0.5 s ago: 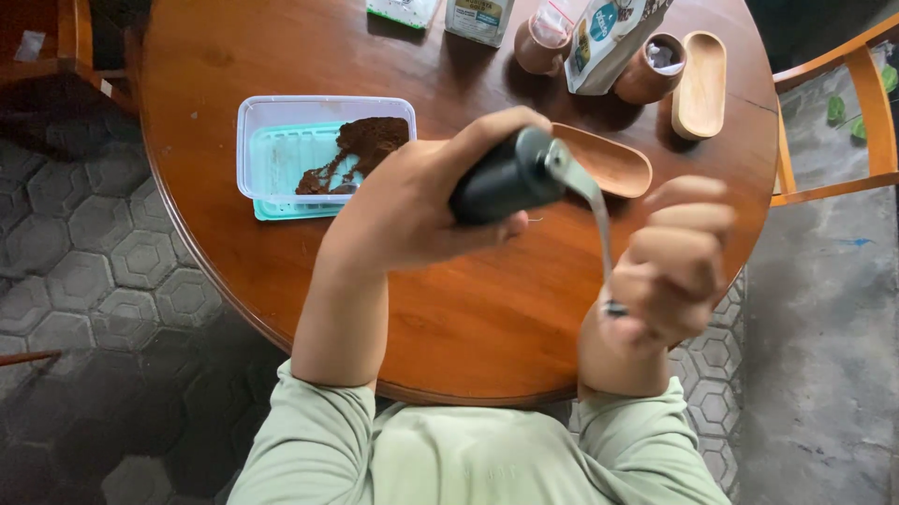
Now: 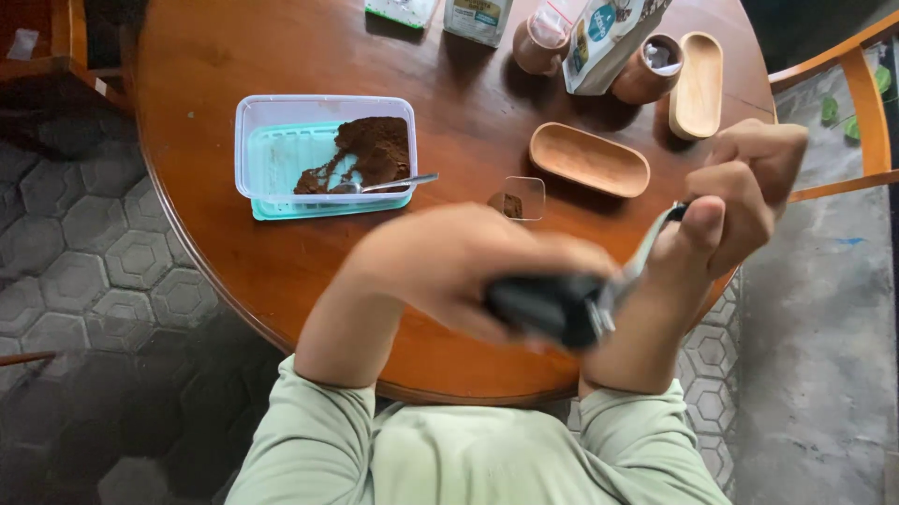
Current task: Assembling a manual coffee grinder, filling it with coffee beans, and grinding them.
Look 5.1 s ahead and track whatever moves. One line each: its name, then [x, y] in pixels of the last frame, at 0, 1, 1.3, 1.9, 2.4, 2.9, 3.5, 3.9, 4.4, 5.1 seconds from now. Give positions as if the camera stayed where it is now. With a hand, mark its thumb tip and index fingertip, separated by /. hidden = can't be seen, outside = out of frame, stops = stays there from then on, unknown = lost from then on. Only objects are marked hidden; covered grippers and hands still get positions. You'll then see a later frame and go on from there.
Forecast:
black manual coffee grinder with metal crank: [545, 309] [518, 156] [557, 345] [534, 277] [517, 170] [522, 261] [551, 341] [497, 168] [544, 343] [548, 333]
left hand: [539, 344]/[606, 274] [517, 212]/[537, 111] [523, 357]/[599, 318] [501, 298]/[554, 252] [521, 225]/[537, 129] [535, 315]/[585, 224] [528, 364]/[601, 315] [522, 220]/[534, 115] [511, 361]/[591, 322] [514, 345]/[585, 315]
right hand: [713, 201]/[678, 203] [621, 325]/[604, 278] [697, 233]/[656, 211] [638, 261]/[606, 231] [611, 345]/[599, 286] [705, 260]/[683, 229] [691, 194]/[649, 189] [627, 266]/[611, 211] [682, 206]/[655, 224] [693, 222]/[650, 230]

